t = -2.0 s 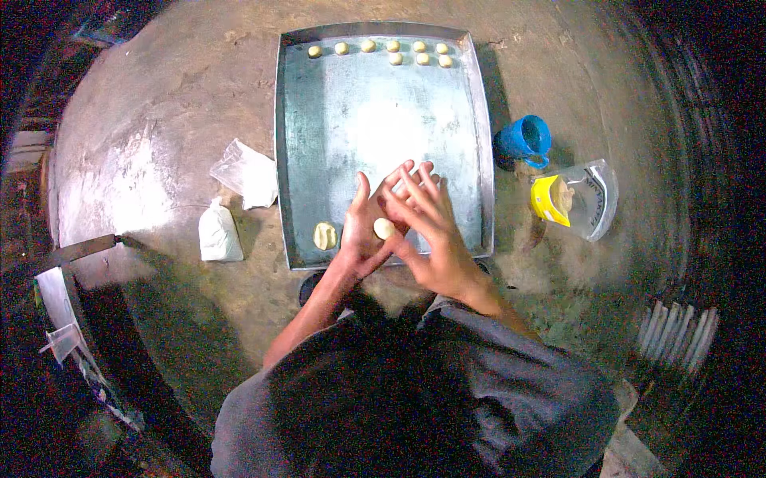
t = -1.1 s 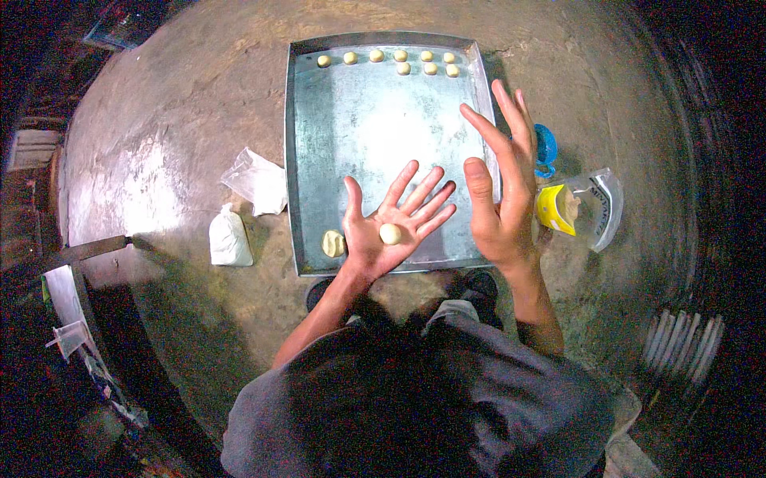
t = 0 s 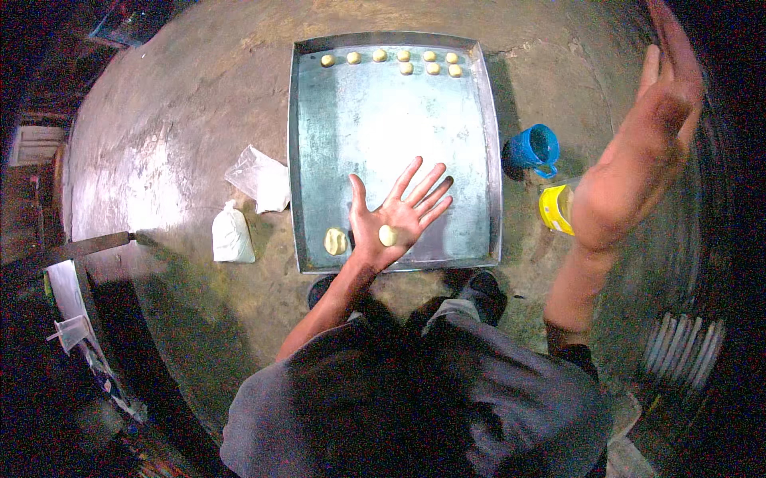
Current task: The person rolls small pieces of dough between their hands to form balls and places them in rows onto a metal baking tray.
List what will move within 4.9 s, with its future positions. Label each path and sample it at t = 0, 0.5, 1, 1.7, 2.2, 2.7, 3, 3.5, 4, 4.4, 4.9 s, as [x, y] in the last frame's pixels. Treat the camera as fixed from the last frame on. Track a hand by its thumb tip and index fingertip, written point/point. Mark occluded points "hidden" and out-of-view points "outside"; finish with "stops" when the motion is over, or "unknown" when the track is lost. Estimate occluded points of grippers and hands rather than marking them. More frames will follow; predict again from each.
pale yellow dough ball: [389, 235] hidden hidden hidden hidden [386, 259] [384, 257] [381, 253] [383, 260] [383, 256] [383, 250]
left hand: [345, 172]/[423, 156] [370, 172]/[431, 163] [384, 192]/[434, 181] [385, 197]/[435, 186] [382, 199]/[438, 194] [359, 186]/[436, 179] [352, 183]/[430, 173] [342, 194]/[399, 170] [333, 201]/[374, 180] [338, 191]/[407, 160] [341, 187]/[421, 180]
right hand: [528, 129]/[556, 4] [323, 250]/[337, 148] [317, 270]/[330, 182] [304, 275]/[305, 186] [310, 264]/[318, 171] [368, 155]/[378, 119] [360, 195]/[362, 163] [381, 174]/[382, 144] [363, 197]/[363, 163] [372, 192]/[367, 163] [373, 179]/[394, 139]

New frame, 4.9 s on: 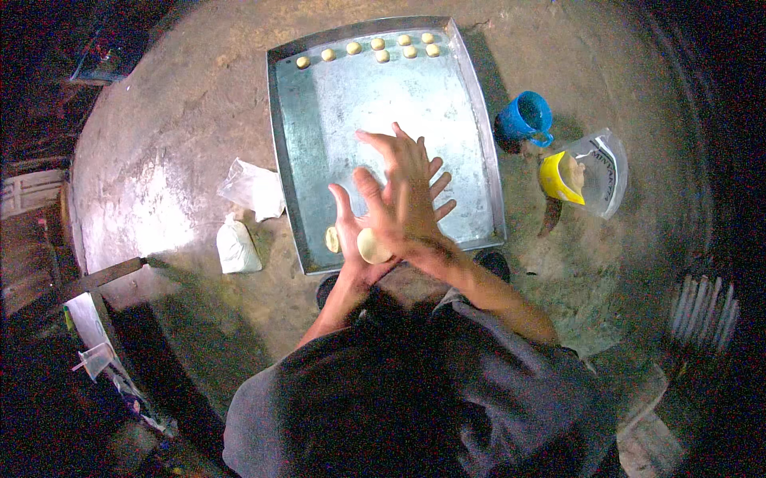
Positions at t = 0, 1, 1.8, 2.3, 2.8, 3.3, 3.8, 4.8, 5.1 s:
pale yellow dough ball: [373, 245] [373, 230] [385, 233] [392, 235] [393, 225] hidden hidden hidden hidden
left hand: [325, 188]/[406, 168] [317, 186]/[372, 160] [316, 195]/[363, 162] [325, 186]/[401, 163] [325, 178]/[404, 157] [468, 277]/[433, 141] [349, 175]/[399, 147] [343, 171]/[361, 133] [310, 173]/[340, 142]
right hand: [349, 176]/[365, 132] [384, 227]/[379, 231] [327, 213]/[326, 177] [371, 140]/[377, 110] [377, 155]/[366, 133] [434, 166]/[391, 135] [324, 242]/[299, 195] [378, 176]/[378, 147] [267, 246]/[295, 139]

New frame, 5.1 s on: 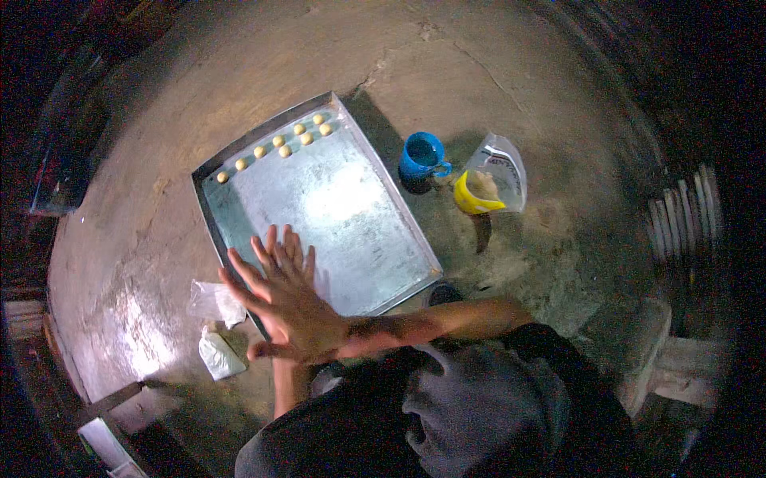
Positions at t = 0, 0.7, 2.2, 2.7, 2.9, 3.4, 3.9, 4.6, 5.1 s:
left hand: [259, 277]/[277, 243] [155, 78]/[239, 31] [272, 226]/[308, 192] [252, 223]/[293, 191] [266, 226]/[305, 194] [225, 230]/[266, 188] [224, 226]/[274, 189] [210, 241]/[262, 188] [204, 259]/[255, 190]
right hand: [240, 345]/[236, 256] [64, 113]/outside [237, 261]/[252, 171] [236, 310]/[234, 205] [242, 251]/[262, 175] [221, 315]/[219, 212] [223, 303]/[231, 191] [204, 300]/[210, 196] [203, 306]/[202, 182]

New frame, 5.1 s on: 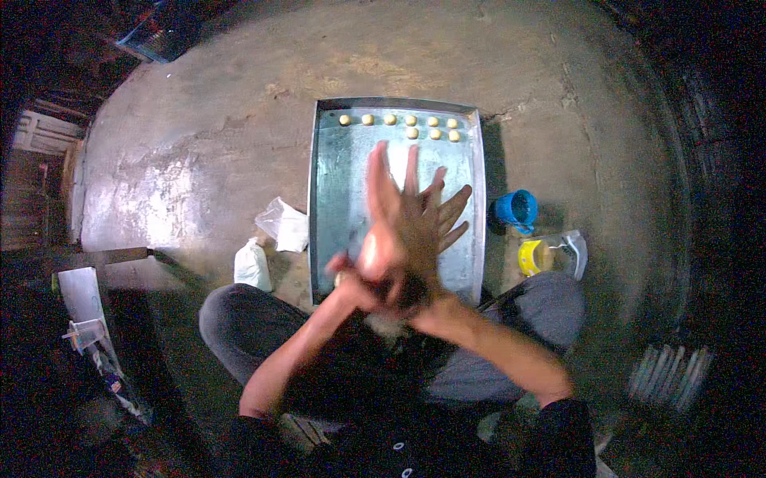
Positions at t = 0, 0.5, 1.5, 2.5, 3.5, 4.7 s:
left hand: [351, 205]/[409, 168] [348, 179]/[415, 152] [358, 196]/[422, 170] [339, 171]/[407, 154] [343, 172]/[425, 151] [317, 166]/[412, 148]

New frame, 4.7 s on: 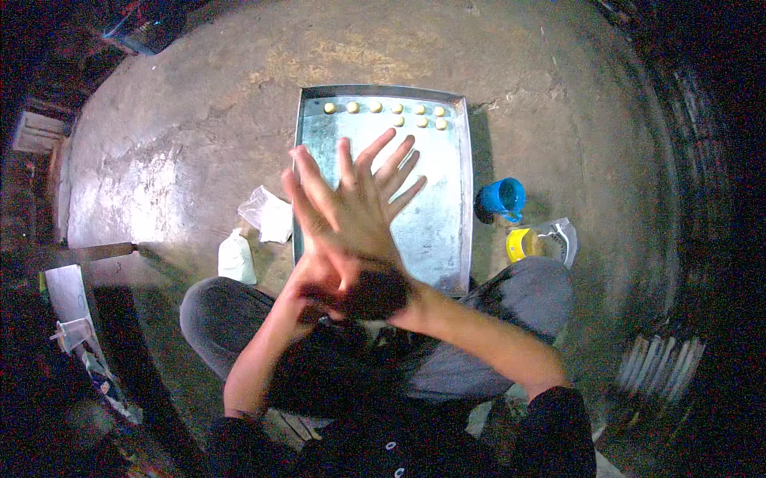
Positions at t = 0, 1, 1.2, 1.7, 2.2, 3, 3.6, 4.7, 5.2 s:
pale yellow dough ball: hidden [358, 227] [349, 228] hidden hidden hidden [351, 223] [311, 209] [347, 231]
left hand: [296, 150]/[394, 131] [284, 143]/[411, 121] [275, 141]/[408, 118] [359, 158]/[434, 150] [343, 147]/[385, 126] [323, 146]/[391, 128] [301, 135]/[400, 115] [237, 122]/[365, 89] [279, 137]/[410, 160]
right hand: [283, 296]/[297, 154] [351, 227]/[382, 70] [378, 201]/[383, 73] [292, 239]/[319, 129] [285, 240]/[325, 135] [285, 252]/[304, 147] [329, 222]/[370, 72] [354, 231]/[308, 178] [363, 254]/[336, 213]

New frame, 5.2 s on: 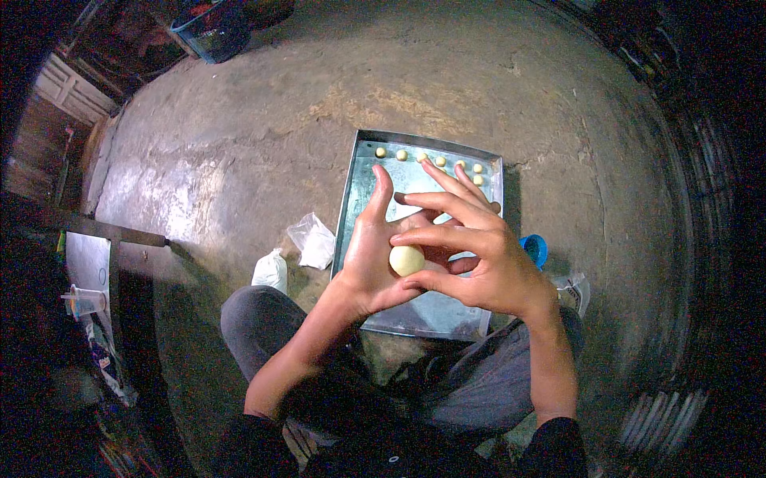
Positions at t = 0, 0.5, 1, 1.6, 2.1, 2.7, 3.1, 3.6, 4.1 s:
pale yellow dough ball: [407, 259] [407, 262] [405, 259] [404, 260] [406, 265] [406, 263] [406, 262] [381, 234] [382, 231]
left hand: [355, 172]/[465, 208] [356, 167]/[472, 197] [357, 165]/[470, 194] [360, 167]/[463, 198] [354, 170]/[467, 194] [355, 168]/[469, 195] [349, 172]/[473, 187] [308, 162]/[414, 140] [291, 164]/[399, 120]
right hand: [417, 280]/[402, 242] [418, 284]/[401, 249] [416, 281]/[406, 246] [418, 280]/[400, 245] [422, 282]/[403, 246] [421, 279]/[410, 246] [421, 280]/[412, 245] [407, 248]/[423, 189] [374, 255]/[392, 212]

